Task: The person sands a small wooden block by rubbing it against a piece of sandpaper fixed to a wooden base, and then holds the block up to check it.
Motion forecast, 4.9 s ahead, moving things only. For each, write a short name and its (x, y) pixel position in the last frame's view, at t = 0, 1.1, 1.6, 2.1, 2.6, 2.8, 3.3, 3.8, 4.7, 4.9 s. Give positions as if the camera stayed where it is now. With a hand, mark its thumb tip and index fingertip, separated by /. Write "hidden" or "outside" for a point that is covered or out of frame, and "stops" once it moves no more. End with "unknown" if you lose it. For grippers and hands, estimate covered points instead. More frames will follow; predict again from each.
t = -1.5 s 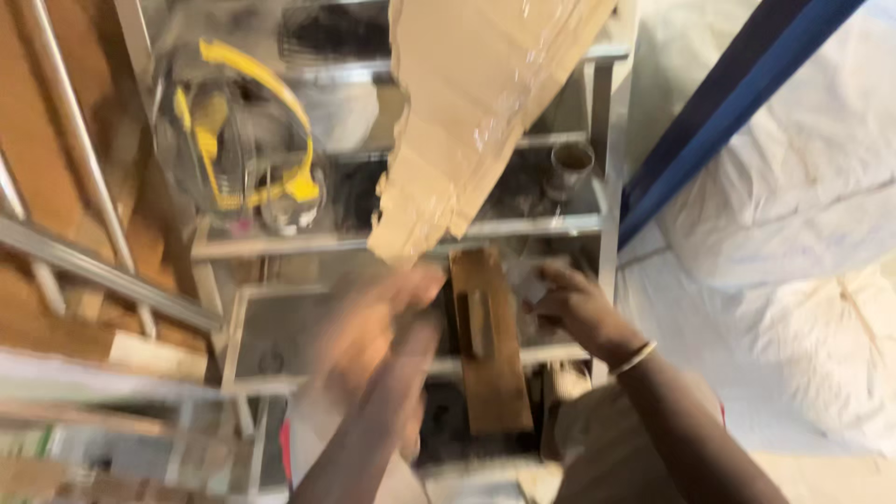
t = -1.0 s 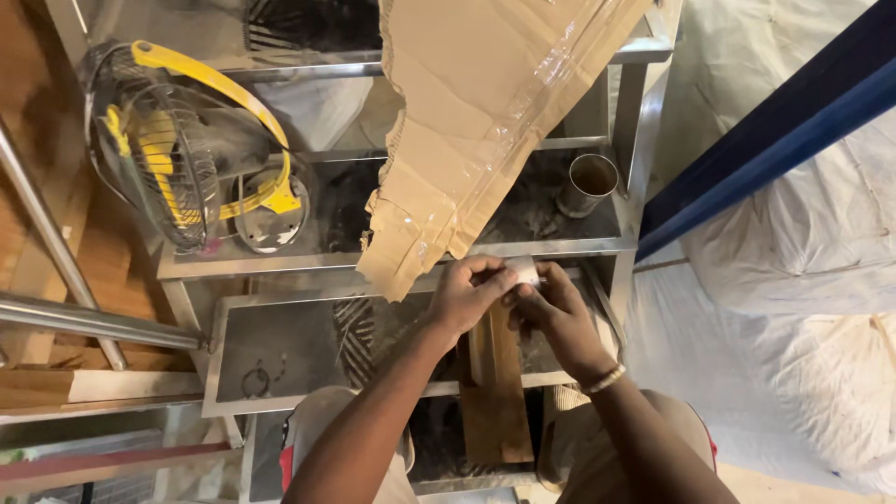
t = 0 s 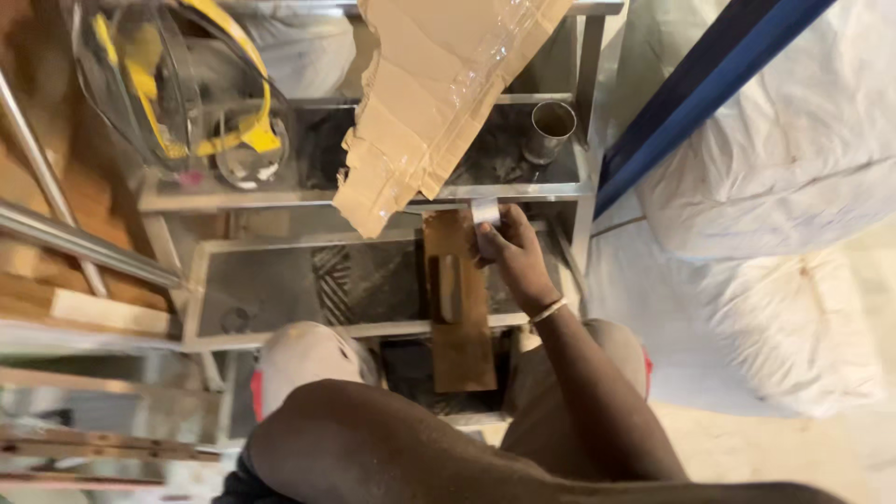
small flat metal blade: (486, 216) (468, 224) (499, 236) (528, 246) (480, 227) (479, 229) (474, 227) (561, 141) (574, 145) (526, 200)
left hand: (505, 405)/(553, 323) (459, 381)/(505, 289) (506, 392)/(535, 304) (583, 376)/(605, 295) (463, 221)/(464, 215) (468, 224)/(471, 214) (470, 223)/(473, 211) (471, 223)/(469, 208) (469, 225)/(467, 218) (453, 228)/(451, 221)
right hand: (483, 224)/(482, 219) (467, 236)/(469, 237) (505, 236)/(508, 228) (525, 258)/(526, 245) (481, 242)/(480, 231) (482, 244)/(479, 232) (474, 239)/(470, 244) (571, 137)/(571, 134) (587, 147)/(591, 145) (514, 235)/(516, 230)

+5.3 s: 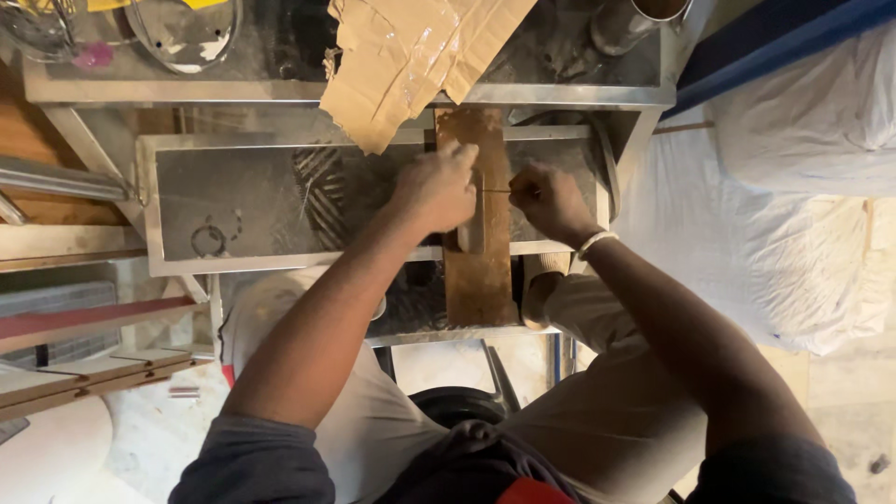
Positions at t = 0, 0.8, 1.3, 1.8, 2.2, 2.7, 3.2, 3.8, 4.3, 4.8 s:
small flat metal blade: (501, 192) (478, 214) (480, 198) (484, 225) (485, 202) (482, 186) (490, 179) (483, 217) (486, 242) (487, 230)
left hand: (468, 191)/(467, 149) (471, 262)/(475, 216) (491, 263)/(486, 210) (487, 268)/(482, 243) (473, 246)/(477, 220) (470, 234)/(474, 218) (495, 237)/(483, 198) (494, 267)/(485, 221) (490, 272)/(486, 231) (499, 274)/(488, 227)
right hand: (514, 197)/(518, 188) (495, 237)/(478, 212) (490, 204)/(474, 186) (486, 234)/(489, 220) (493, 210)/(483, 200) (493, 200)/(478, 180) (503, 190)/(488, 174) (498, 235)/(482, 220) (498, 245)/(483, 234) (502, 237)/(486, 224)

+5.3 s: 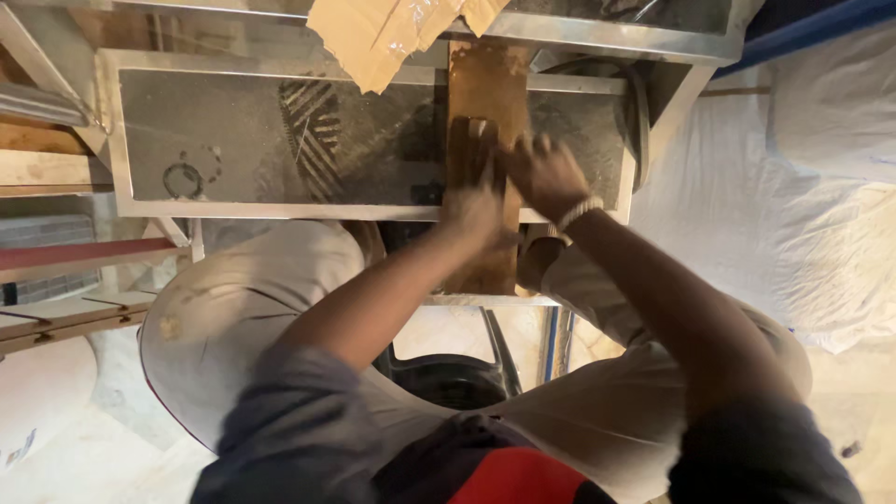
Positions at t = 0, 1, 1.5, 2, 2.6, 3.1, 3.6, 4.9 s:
small flat metal blade: (497, 157) (503, 130) (507, 159) (501, 200) (537, 191) (603, 174) (608, 122) (606, 117)
left hand: (513, 237)/(484, 166) (514, 200)/(482, 161) (498, 211)/(489, 165) (492, 212)/(501, 184) (536, 194)/(525, 174) (593, 145)/(578, 162) (602, 102)/(592, 103) (596, 122)/(591, 102)
right hand: (516, 167)/(496, 145) (519, 146)/(500, 126) (523, 184)/(505, 159) (517, 201)/(500, 180) (526, 250)/(516, 242) (601, 206)/(595, 183) (596, 153)/(593, 142) (599, 148)/(593, 129)

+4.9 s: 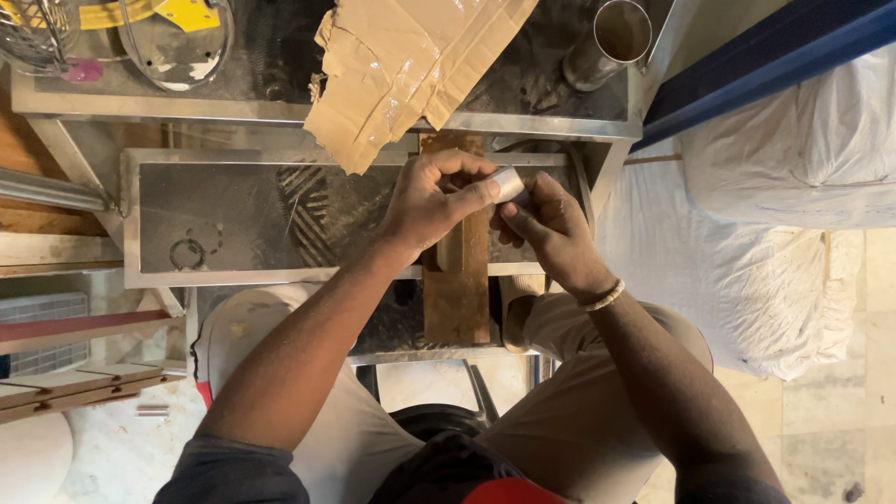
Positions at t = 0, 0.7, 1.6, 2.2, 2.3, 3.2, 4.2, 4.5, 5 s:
small flat metal blade: (508, 186) (496, 186) (507, 175) (512, 170) (512, 168) (503, 184) (627, 22) (617, 45) (601, 86)
left hand: (496, 190)/(496, 177) (507, 191)/(496, 182) (501, 178)/(494, 176) (496, 172)/(487, 167) (503, 189)/(494, 179) (494, 161)/(489, 159) (501, 159)/(496, 153) (504, 154)/(501, 153) (477, 162)/(472, 164)
right hand: (509, 208)/(504, 196) (497, 216)/(504, 205) (510, 205)/(503, 203) (519, 199)/(508, 197) (516, 197)/(508, 198) (509, 208)/(500, 203) (642, 15)/(642, 8) (617, 26)/(618, 14) (624, 89)/(627, 90)

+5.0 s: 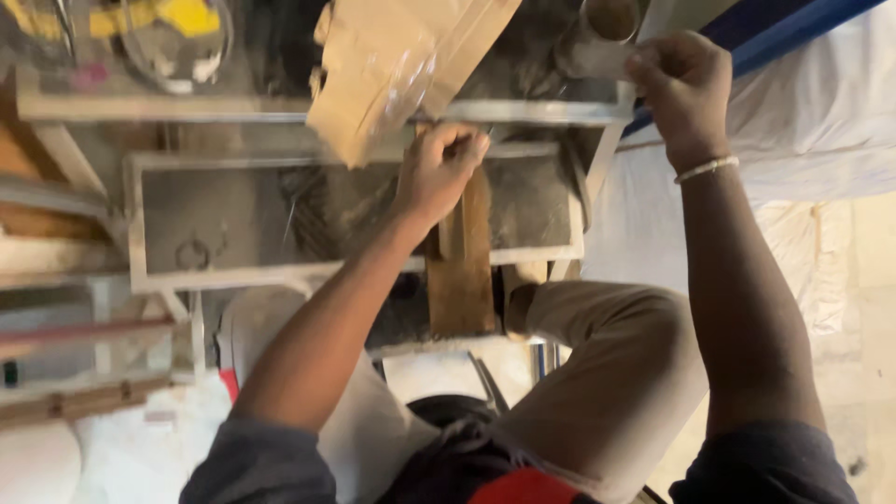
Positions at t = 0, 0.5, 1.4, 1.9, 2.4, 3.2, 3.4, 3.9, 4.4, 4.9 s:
small flat metal blade: (610, 60) (464, 215) (459, 241) (460, 247) (454, 227) (458, 230) (459, 232) (458, 230) stops
left hand: (484, 141)/(478, 143) (454, 201)/(450, 189) (467, 284)/(462, 267) (458, 280)/(460, 264) (460, 277)/(458, 236) (458, 271)/(460, 242) (456, 272)/(460, 243) (450, 276)/(459, 240) (453, 277)/(459, 241) (444, 275)/(457, 231)
right hand: (634, 64)/(637, 64) (471, 215)/(470, 211) (471, 253)/(451, 236) (472, 255)/(457, 244) (466, 238)/(453, 226) (474, 236)/(464, 231) (472, 237)/(465, 232) (470, 235)/(461, 232) (468, 233)/(453, 223) (471, 236)/(459, 225)

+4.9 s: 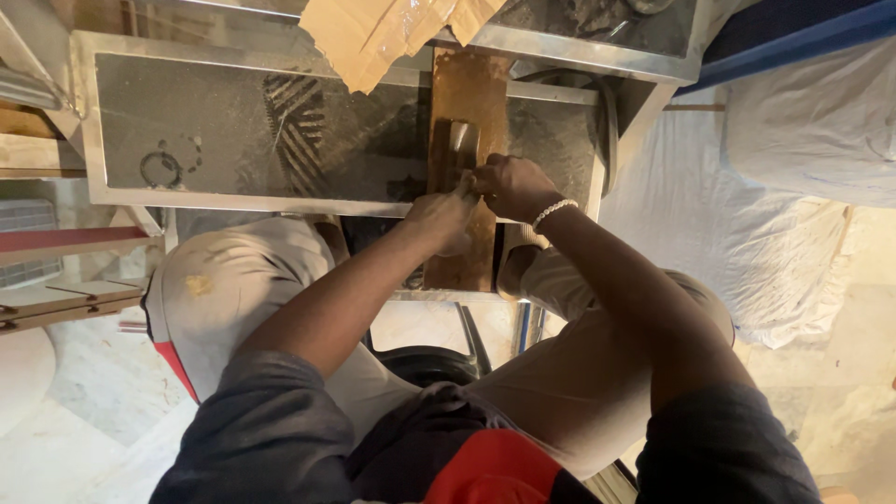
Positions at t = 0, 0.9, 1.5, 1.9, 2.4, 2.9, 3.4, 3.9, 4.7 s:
small flat metal blade: (473, 181) (475, 183) (482, 202) (483, 201) (479, 182) (477, 182) (477, 198) (473, 195) (474, 184)
left hand: (454, 235)/(474, 188) (470, 244)/(480, 198) (482, 260)/(477, 204) (489, 262)/(482, 219) (475, 255)/(479, 191) (475, 254)/(473, 194) (478, 253)/(473, 212) (470, 257)/(476, 200) (453, 221)/(466, 186)
right hand: (488, 195)/(476, 182) (493, 200)/(479, 181) (493, 208)/(479, 188) (497, 208)/(480, 190) (494, 205)/(474, 169) (490, 204)/(474, 176) (491, 215)/(471, 191) (492, 216)/(474, 189) (487, 197)/(471, 175)

